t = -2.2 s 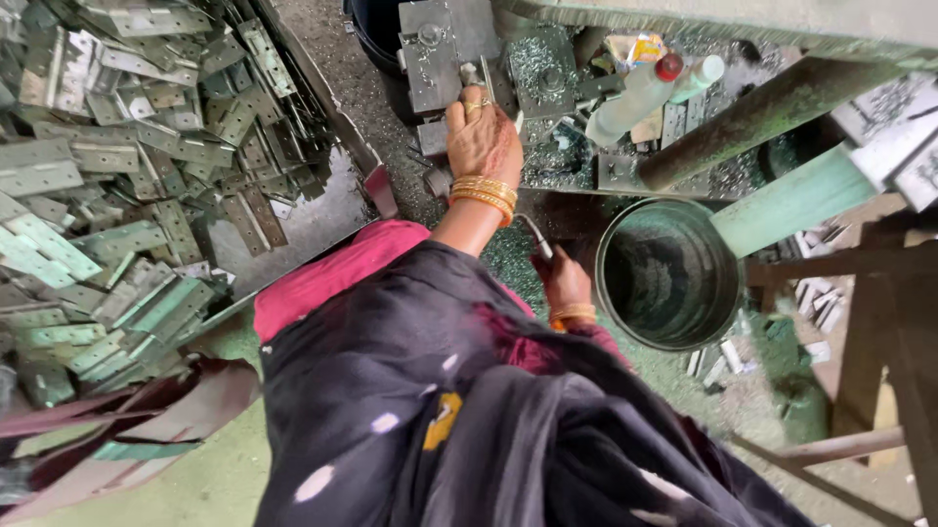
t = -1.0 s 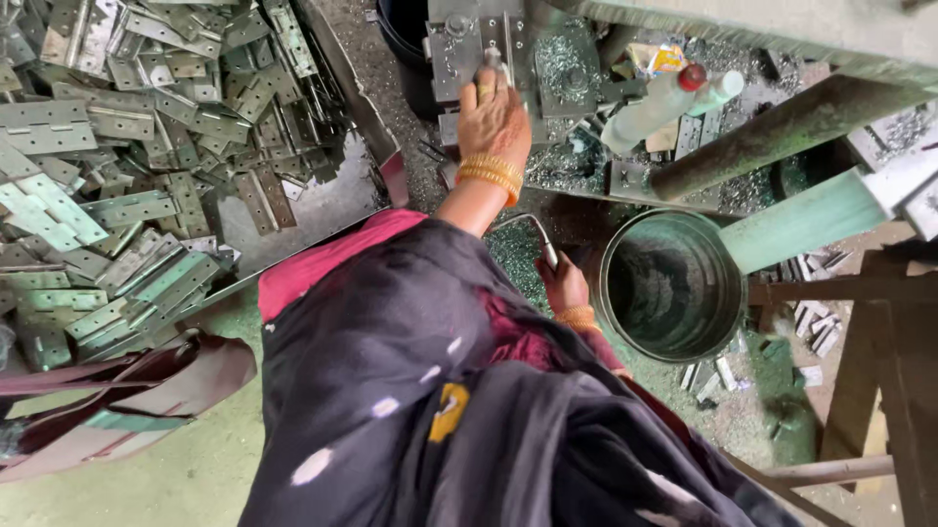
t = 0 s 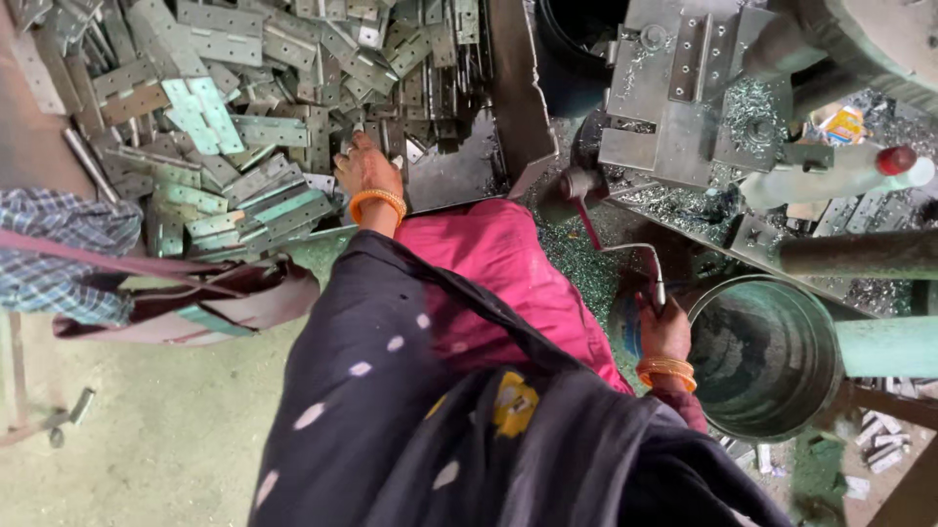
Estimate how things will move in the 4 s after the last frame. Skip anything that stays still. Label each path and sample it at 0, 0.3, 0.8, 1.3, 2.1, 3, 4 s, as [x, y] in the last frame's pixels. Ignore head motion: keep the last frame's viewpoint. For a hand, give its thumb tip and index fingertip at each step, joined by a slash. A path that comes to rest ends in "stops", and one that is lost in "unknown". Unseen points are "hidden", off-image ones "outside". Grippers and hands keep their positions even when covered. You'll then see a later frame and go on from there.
steel hinge: [378, 143] [451, 146] [710, 119] [691, 107] [683, 65] [665, 177] [672, 112]
left hand: [391, 160]/[352, 127] [445, 147]/[439, 133] [694, 126]/[683, 94] [682, 145]/[661, 134] [664, 113]/[652, 110] [660, 199]/[669, 179] [670, 149]/[658, 133]
right hand: [633, 293]/[643, 301] [645, 293]/[659, 301] [640, 288]/[652, 289] [638, 284]/[654, 288] [633, 287]/[643, 288] [645, 289]/[659, 288] [643, 286]/[659, 290]

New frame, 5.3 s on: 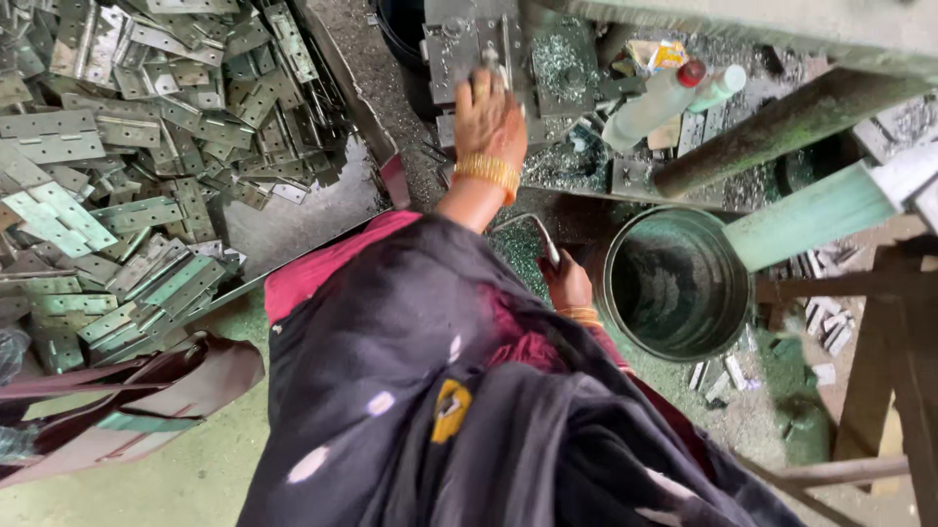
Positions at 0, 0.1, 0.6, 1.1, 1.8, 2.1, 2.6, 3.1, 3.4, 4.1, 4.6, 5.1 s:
bent metal lever handle: [542, 233] [553, 231] [558, 226] [551, 226] [556, 228] [551, 220] [557, 224] [556, 232] [550, 228] [550, 225] [546, 217] [561, 221]
steel hinge: [495, 51] [508, 50] [514, 50] [509, 30] [509, 30] [509, 30] [509, 30] [509, 30] [509, 30] hidden hidden hidden
steel hinge: hidden hidden hidden hidden [223, 205] [287, 196] [529, 104] [525, 93] [511, 69] [501, 37] [502, 97] [525, 95]
left hand: [515, 107]/[501, 99] [515, 111]/[505, 102] [517, 104]/[504, 106] [465, 108]/[461, 76] [231, 218]/[230, 220] [280, 203]/[272, 200] [527, 126]/[518, 108] [523, 126]/[516, 118] [519, 111]/[508, 101] [510, 101]/[502, 91] [518, 142]/[501, 106] [539, 116]/[529, 109]
right hand: [546, 255]/[560, 255] [548, 256]/[558, 256] [558, 263]/[576, 263] [551, 261]/[575, 256] [552, 258]/[567, 262] [551, 256]/[566, 254] [555, 258]/[570, 253] [548, 260]/[558, 257] [552, 261]/[563, 260] [549, 266]/[566, 274] [554, 253]/[571, 252] [561, 247]/[574, 250]

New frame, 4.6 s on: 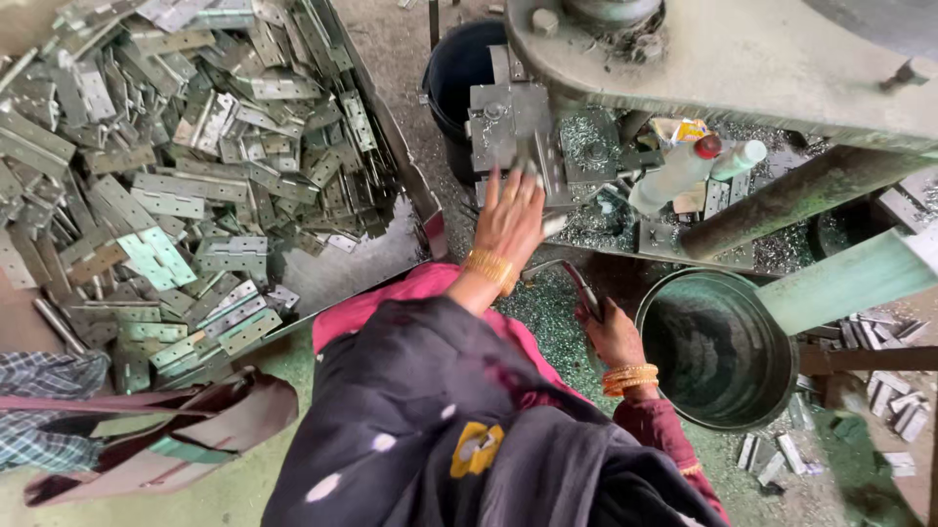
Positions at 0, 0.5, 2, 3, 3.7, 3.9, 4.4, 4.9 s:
bent metal lever handle: [575, 277] [589, 281] [582, 288] [581, 282] [586, 288] [582, 286] [590, 289] [589, 283]
steel hinge: [536, 168] [560, 168] [552, 146] [540, 119] [555, 117] stops
steel hinge: hidden hidden hidden hidden hidden hidden [271, 246] [334, 244]
left hand: [549, 207]/[535, 177] [569, 186]/[560, 180] [561, 177]/[543, 160] [544, 164]/[539, 155] [557, 154]/[552, 141] [511, 169]/[509, 145] [281, 250]/[256, 242] [329, 250]/[327, 252]
right hand: [580, 311]/[598, 311] [587, 306]/[601, 309] [573, 313]/[583, 315] [586, 320]/[600, 322] [582, 315]/[577, 313] [582, 322]/[593, 324] [589, 322]/[604, 326] [587, 319]/[602, 318]

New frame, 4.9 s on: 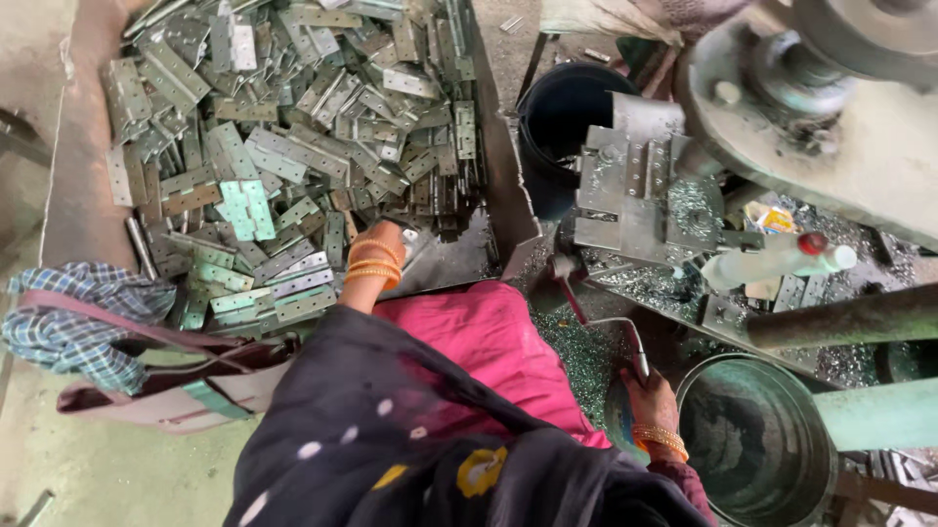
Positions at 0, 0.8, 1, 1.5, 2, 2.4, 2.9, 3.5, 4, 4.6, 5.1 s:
bent metal lever handle: [633, 335] [632, 334] [635, 334] [638, 334] [637, 329] [644, 335] [644, 334] [653, 338] [658, 332] [655, 331] [631, 351]
steel hinge: [402, 239] [647, 242] [633, 227] [632, 214] [656, 170] stops
steel hinge: hidden hidden hidden hidden hidden hidden [340, 234] [614, 242] [659, 233] [649, 227] [648, 226]
left hand: [396, 243]/[392, 245] [642, 253]/[628, 235] [646, 268]/[641, 240] [630, 257]/[628, 235] [590, 257]/[595, 229] [295, 221]/[255, 210] [354, 242]/[342, 221] [609, 240]/[610, 205] [656, 271]/[647, 244] [655, 256]/[638, 232] [652, 251]/[638, 229]
right hand: [625, 370]/[639, 373] [629, 372]/[642, 373] [631, 363]/[650, 369] [630, 362]/[647, 369] [635, 364]/[654, 372] [646, 378]/[664, 380] [644, 372]/[662, 377] [651, 372]/[667, 372] [652, 368]/[672, 367] [648, 364]/[675, 363] [624, 374]/[634, 374]

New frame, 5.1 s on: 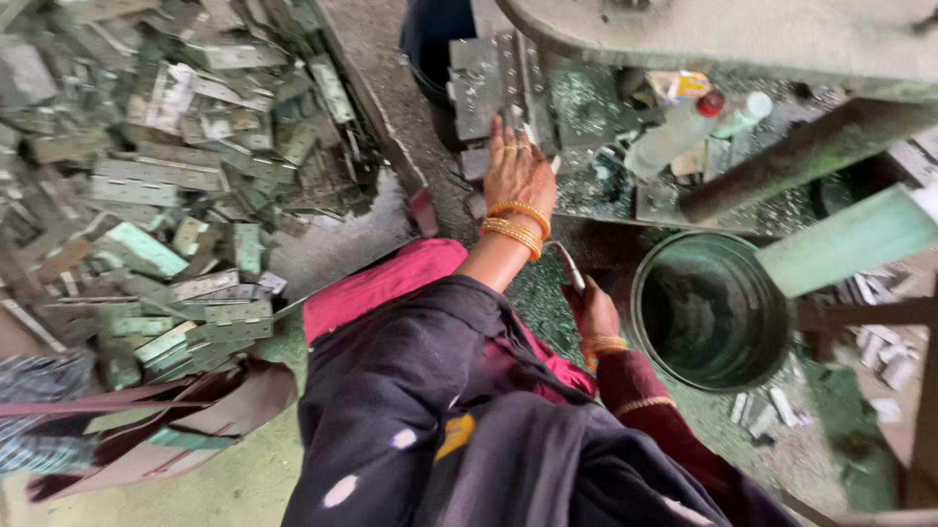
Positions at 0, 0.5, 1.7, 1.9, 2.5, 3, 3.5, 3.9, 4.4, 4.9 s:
steel hinge: [532, 132] [531, 116] [516, 62] [517, 71] [539, 129] [525, 134] [520, 116] [526, 107] [512, 87] [537, 52]
left hand: [543, 157]/[525, 138] [537, 147]/[522, 132] [533, 105]/[524, 81] [542, 132]/[517, 102] [562, 135]/[547, 128] [544, 160]/[520, 141] [531, 155]/[520, 147] [533, 147]/[518, 140] [526, 128]/[514, 103] [539, 112]/[532, 90]
right hand: [563, 284]/[575, 280] [566, 279]/[580, 282] [570, 278]/[582, 279] [574, 279]/[589, 276] [576, 273]/[591, 271] [578, 275]/[597, 272] [568, 285]/[583, 289] [563, 285]/[572, 285] [571, 282]/[583, 282] [571, 282]/[580, 284]

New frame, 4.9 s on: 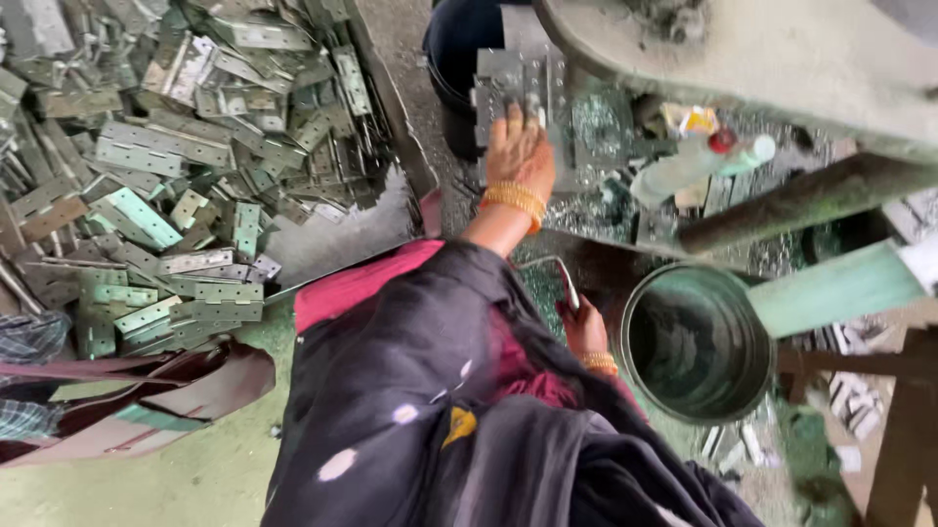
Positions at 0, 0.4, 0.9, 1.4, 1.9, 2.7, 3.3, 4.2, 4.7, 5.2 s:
bent metal lever handle: [564, 274] [563, 272] [571, 259] [582, 260] [577, 261] [572, 262] [560, 278] [573, 281] [562, 266] [555, 265]
steel hinge: [542, 88] [495, 42] hidden hidden hidden hidden hidden hidden hidden hidden
steel hinge: hidden hidden [209, 302] [236, 295] [280, 256] [524, 149] [533, 146] [543, 120] [528, 103] [530, 150]
left hand: [540, 143]/[534, 122] [500, 148]/[491, 124] [249, 326]/[220, 291] [280, 310]/[234, 281] [295, 261]/[294, 245] [530, 167]/[521, 133] [545, 173]/[539, 155] [551, 162]/[541, 144] [532, 141]/[529, 104] [545, 169]/[541, 155]
right hand: [556, 308]/[565, 311] [570, 313]/[596, 295] [575, 304]/[602, 282] [579, 301]/[608, 278] [576, 301]/[605, 286] [570, 296]/[603, 273] [561, 301]/[571, 299] [567, 305]/[578, 313] [561, 297]/[576, 302] [561, 297]/[577, 296]

